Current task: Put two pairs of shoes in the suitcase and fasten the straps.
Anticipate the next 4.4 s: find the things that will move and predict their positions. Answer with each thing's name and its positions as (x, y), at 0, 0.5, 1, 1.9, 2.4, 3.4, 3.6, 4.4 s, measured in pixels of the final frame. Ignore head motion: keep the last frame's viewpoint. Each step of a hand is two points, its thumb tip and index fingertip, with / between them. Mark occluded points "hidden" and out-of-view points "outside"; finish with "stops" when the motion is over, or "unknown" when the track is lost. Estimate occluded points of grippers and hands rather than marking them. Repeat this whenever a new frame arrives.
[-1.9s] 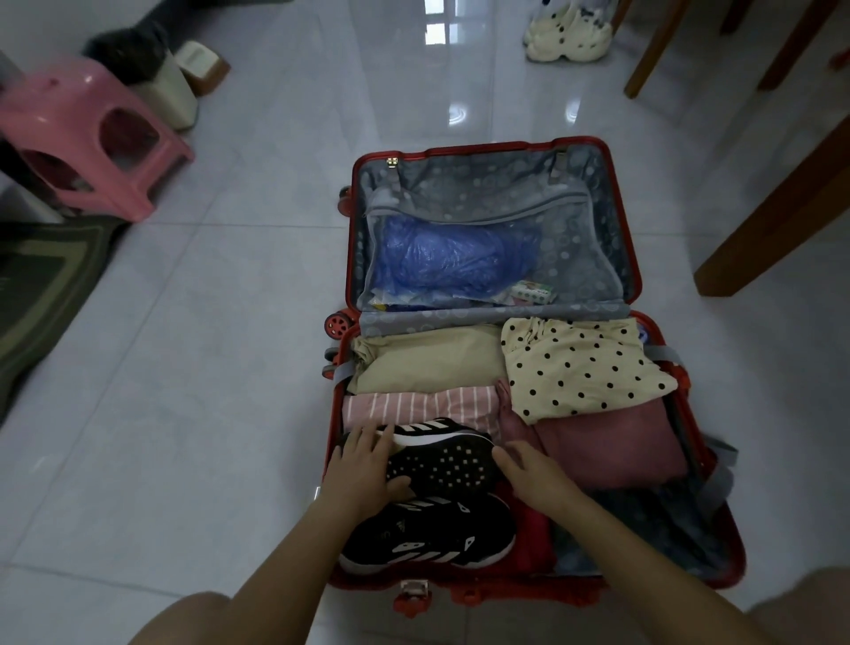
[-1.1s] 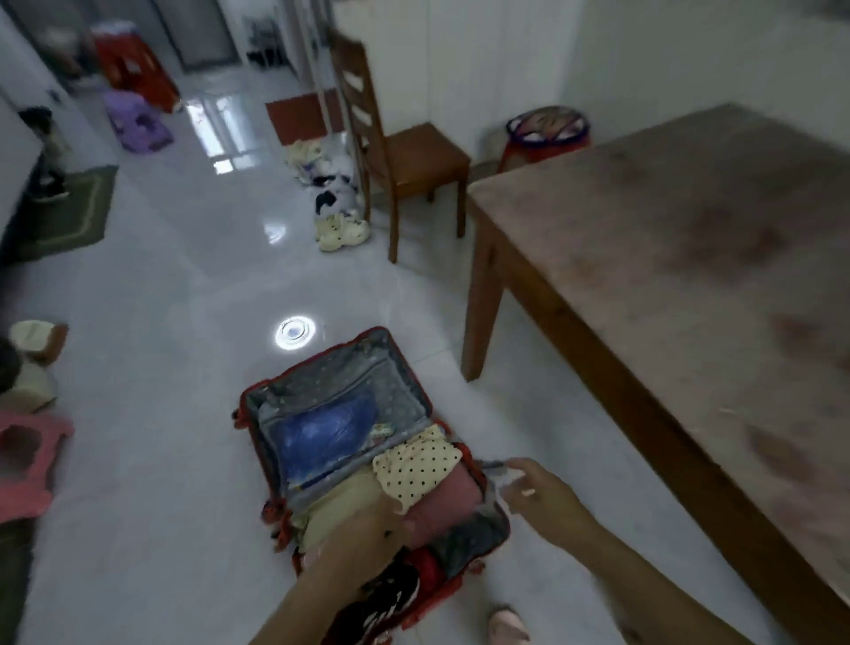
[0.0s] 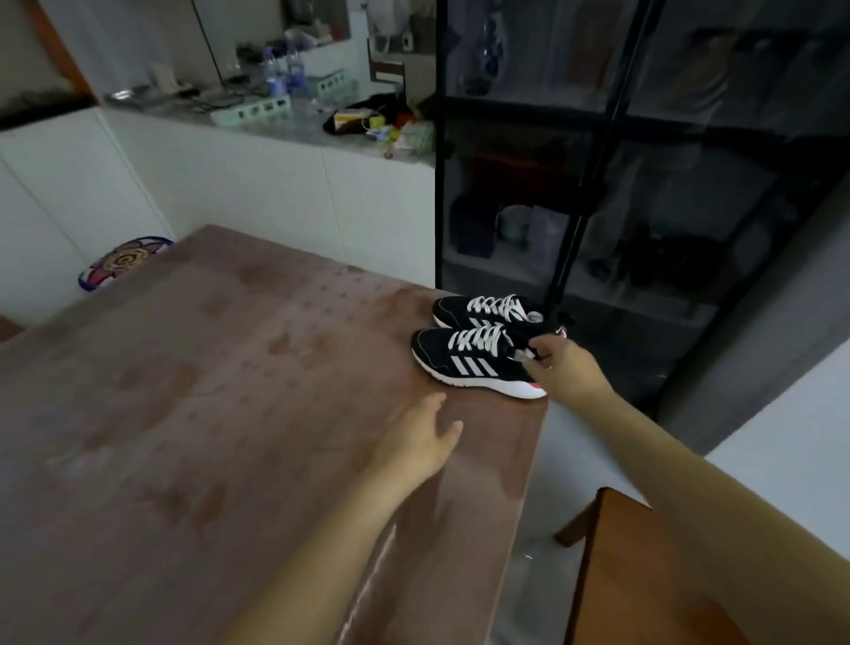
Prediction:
black sneaker with white stripes and red heel: (481, 362) (478, 357) (345, 423) outside outside outside outside outside
black sneaker with white stripes and red heel: (494, 315) (497, 311) (402, 389) outside outside outside outside outside
left hand: (459, 418)/(444, 390) (505, 361)/(478, 355) (382, 439)/(335, 421) outside outside outside outside outside
right hand: (524, 360)/(529, 350) (515, 338)/(516, 332) (389, 419)/(404, 414) outside outside outside outside outside

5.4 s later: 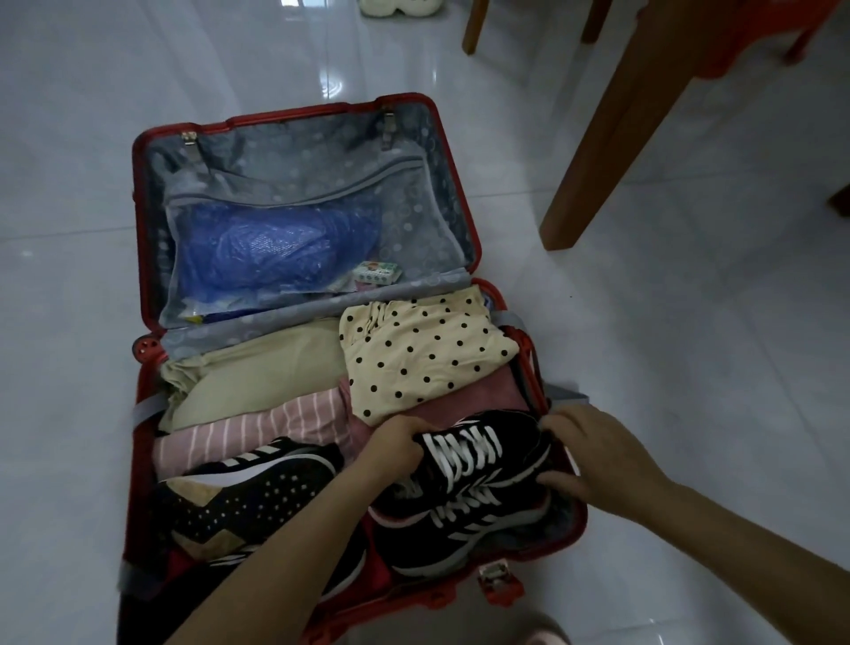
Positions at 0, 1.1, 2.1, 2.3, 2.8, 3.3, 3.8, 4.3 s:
black sneaker with white stripes and red heel: (465, 461) (449, 474) stops
left hand: (409, 447)/(443, 431) (436, 497)/(401, 486) (439, 493)/(406, 465) (442, 501)/(407, 464) (440, 503)/(418, 446) (378, 440)/(373, 417) (449, 400)/(445, 371) (428, 394)/(412, 381)
right hand: (536, 477)/(537, 424) (478, 496)/(480, 447) (465, 474)/(504, 461) (465, 478)/(504, 466) (497, 475)/(492, 422) (570, 395)/(571, 396) (565, 380)/(561, 370) (544, 386)/(546, 389)

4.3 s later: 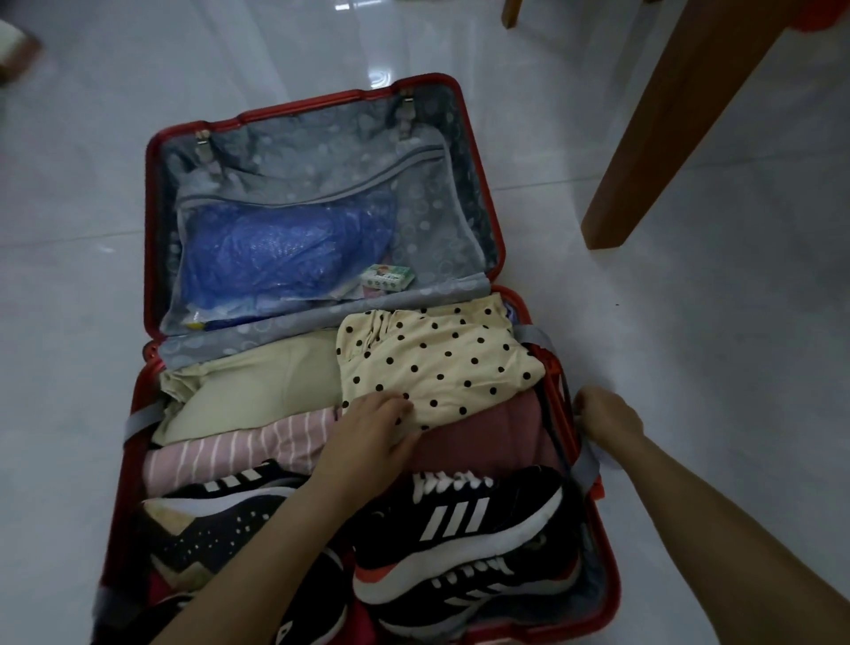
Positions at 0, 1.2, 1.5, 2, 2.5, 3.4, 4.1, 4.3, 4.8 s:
grey luggage strap with buckle: (582, 426) (315, 383) (285, 391) (265, 384) (245, 429) (173, 470) (245, 468) stops
grey luggage strap with buckle: (142, 420) (142, 420) (142, 420) (142, 420) (142, 420) (115, 472) (137, 463) (153, 460) (147, 461)
left hand: (422, 428)/(412, 406) (248, 340)/(254, 324) (234, 383)/(222, 344) (214, 412)/(218, 398) (100, 479)/(116, 468) (89, 497)/(88, 490) (206, 497)/(181, 491) (216, 500)/(212, 472) (227, 486)/(219, 479)
right hand: (578, 412)/(581, 415) (255, 372)/(264, 299) (249, 395)/(254, 377) (252, 394)/(234, 361) (252, 428)/(227, 435) (132, 500)/(180, 456) (234, 478)/(239, 479) (231, 471)/(228, 483) (230, 464)/(225, 475)

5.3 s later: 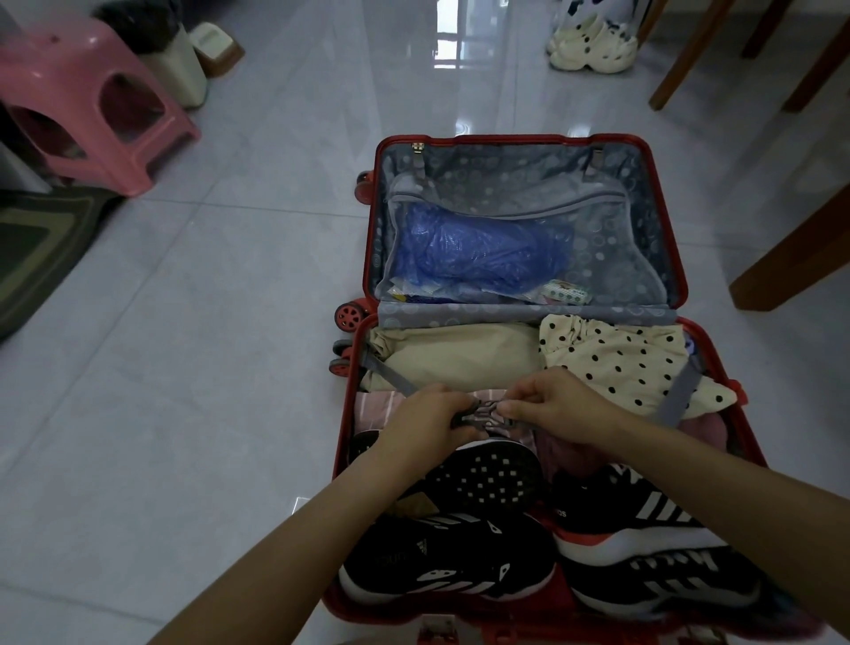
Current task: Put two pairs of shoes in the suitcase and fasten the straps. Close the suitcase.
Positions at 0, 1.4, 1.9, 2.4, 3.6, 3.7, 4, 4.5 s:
red hard-shell suitcase: (534, 352) (534, 352) (534, 352) (534, 352) (529, 357) (525, 355) (532, 340) (525, 304)
grey luggage strap with buckle: (497, 414) (567, 442) (580, 450) (633, 443) stops
grey luggage strap with buckle: (404, 390) (426, 412) (430, 420) (440, 430) stops
left hand: (487, 427)/(472, 414) (459, 455)/(454, 421) (457, 450)/(449, 417) (415, 336)/(394, 324) (390, 202)/(384, 205) (393, 208)/(389, 207) (384, 193)/(385, 179) (363, 158)/(350, 115)
right hand: (496, 406)/(497, 414) (575, 446)/(571, 422) (582, 429)/(574, 408) (628, 347)/(624, 320) (478, 320)/(498, 310) (477, 332)/(502, 325) (475, 360)/(514, 356) (529, 270)/(552, 271)

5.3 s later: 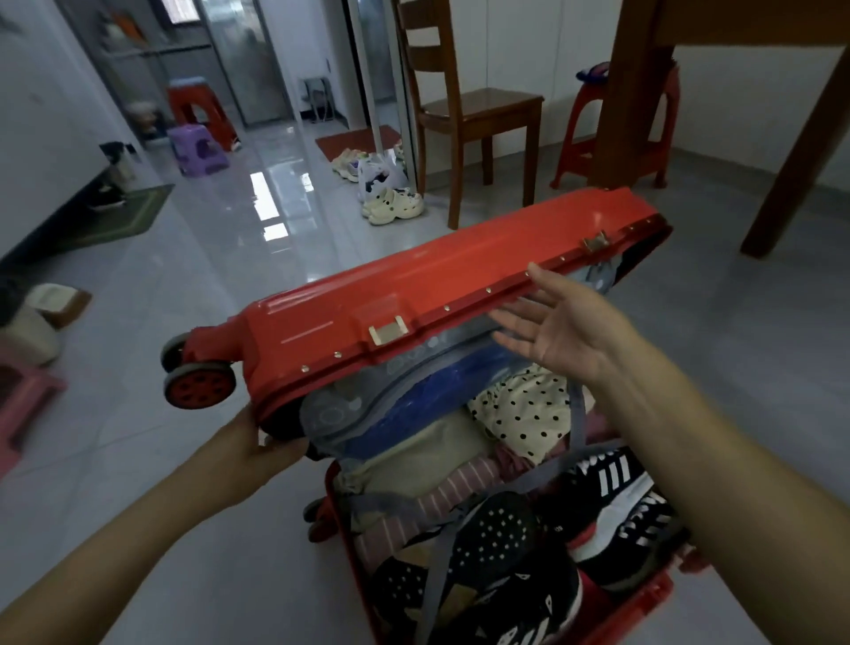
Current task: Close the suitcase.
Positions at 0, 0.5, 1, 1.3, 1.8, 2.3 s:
red hard-shell suitcase: (471, 392) (491, 411) (515, 456) (515, 472) (513, 487) (520, 488)
left hand: (309, 446)/(302, 420) (457, 361)/(428, 287) (545, 630)/(531, 480) outside/(520, 501) outside/(530, 544) outside/(505, 563)
right hand: (520, 269)/(502, 280) (554, 354)/(539, 364) (686, 462)/(602, 517) (693, 515)/(607, 564) (658, 529)/(618, 586) (653, 559)/(638, 480)

